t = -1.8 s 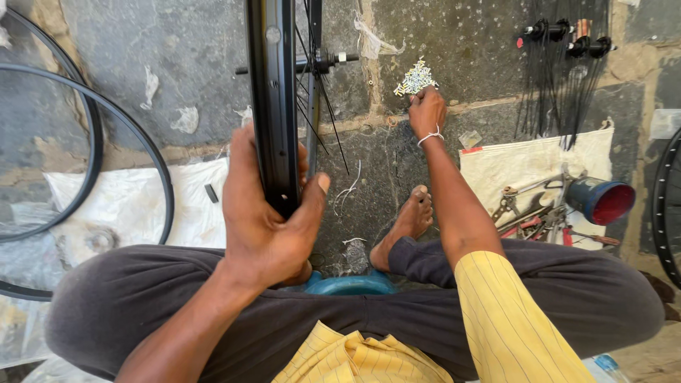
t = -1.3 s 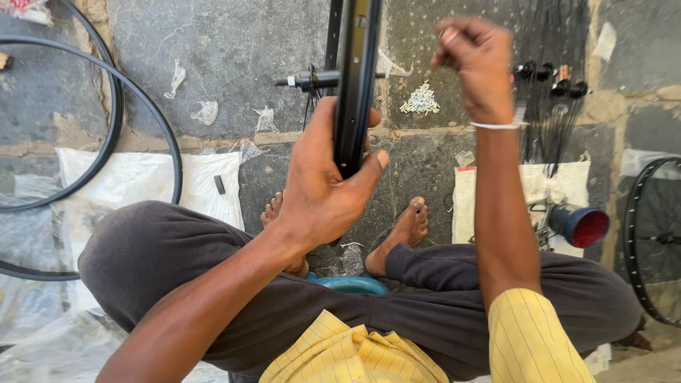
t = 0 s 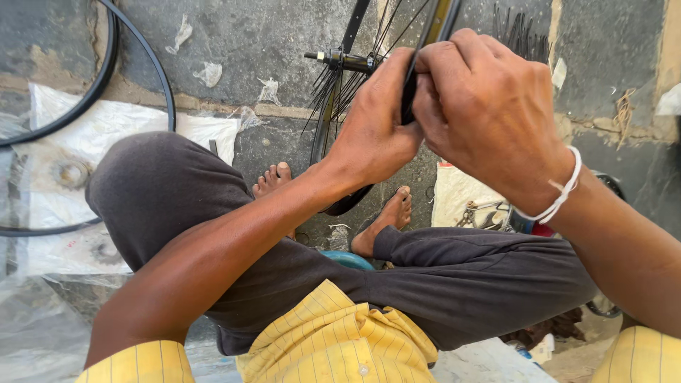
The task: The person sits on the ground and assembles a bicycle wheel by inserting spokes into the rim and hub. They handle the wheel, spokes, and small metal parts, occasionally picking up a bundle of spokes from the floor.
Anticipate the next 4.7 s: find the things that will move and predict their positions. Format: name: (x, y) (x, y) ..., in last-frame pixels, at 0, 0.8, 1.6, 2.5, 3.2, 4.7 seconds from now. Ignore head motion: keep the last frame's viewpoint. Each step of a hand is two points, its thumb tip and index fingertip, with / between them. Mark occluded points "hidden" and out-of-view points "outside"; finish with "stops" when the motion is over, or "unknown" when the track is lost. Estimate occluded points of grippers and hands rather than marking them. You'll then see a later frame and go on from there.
black bicycle wheel with hub and loose spokes: (375, 66) (380, 73) (364, 76) (364, 77) (385, 79) (378, 84)
small silver spoke nipple: hidden hidden hidden hidden (303, 125) (326, 126)
left hand: (431, 104)/(429, 69) (316, 114)/(305, 77) (279, 98)/(270, 113) (278, 100)/(274, 115) (308, 121)/(291, 118) (330, 129)/(310, 100)
right hand: (425, 84)/(435, 72) (323, 125)/(298, 103) (301, 107)/(291, 109) (297, 108)/(293, 113) (313, 118)/(307, 121) (314, 117)/(306, 120)

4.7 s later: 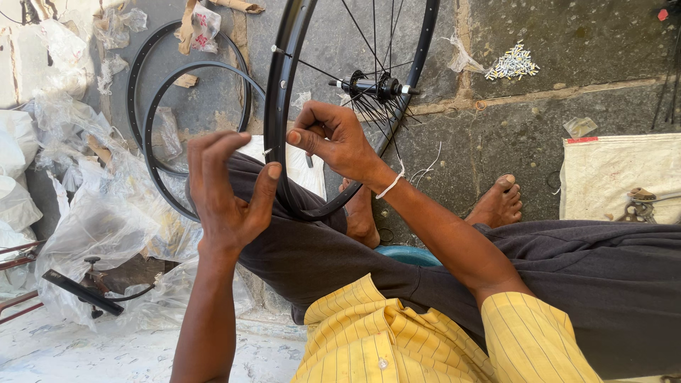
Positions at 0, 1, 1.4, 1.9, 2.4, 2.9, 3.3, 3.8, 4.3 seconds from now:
black bicycle wheel with hub and loose spokes: (362, 87) (364, 46) (369, 41) (361, 39) (368, 10) (374, 25) (365, 26) (351, 26) outside
left hand: (267, 154)/(248, 136) (316, 39)/(329, 51) (303, 19)/(321, 34) (305, 15)/(324, 23) (363, 78)/(340, 38) (370, 78)/(342, 54) (360, 72)/(341, 45) (362, 96)/(336, 77) (362, 89)/(342, 69)
right hand: (290, 139)/(299, 140) (322, 91)/(314, 81) (290, 46)/(298, 31) (298, 107)/(309, 101) (388, 51)/(379, 62) (390, 43)/(396, 58) (389, 56)/(390, 61) (514, 59)/(519, 57) (522, 69)/(532, 68)

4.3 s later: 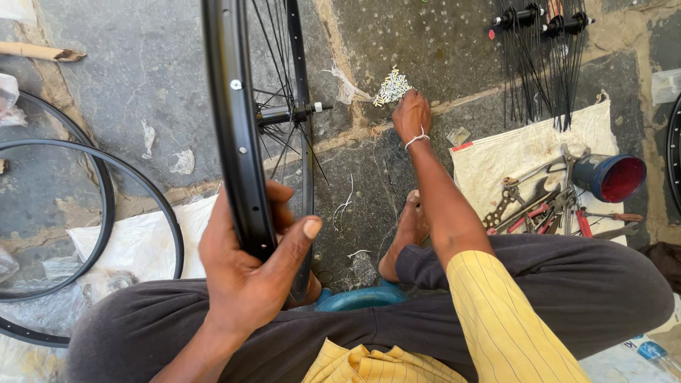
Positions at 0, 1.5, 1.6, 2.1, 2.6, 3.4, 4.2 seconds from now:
black bicycle wheel with hub and loose spokes: (271, 115) (237, 209) (234, 204) (292, 176) (311, 148) (290, 118) (269, 80)
small silver spoke nipple: hidden (267, 246) (298, 238) hidden hidden hidden hidden
left hand: (313, 220)/(280, 198) (335, 233)/(296, 211) (321, 232)/(286, 205) (243, 226)/(236, 178) (224, 220)/(216, 175) (296, 244)/(261, 195) (302, 216)/(262, 208)
right hand: (400, 100)/(407, 98) (268, 251)/(271, 238) (279, 238)/(289, 225) (270, 194)/(240, 193) (243, 195)/(222, 213) (342, 93)/(339, 80) (456, 49)/(466, 30)

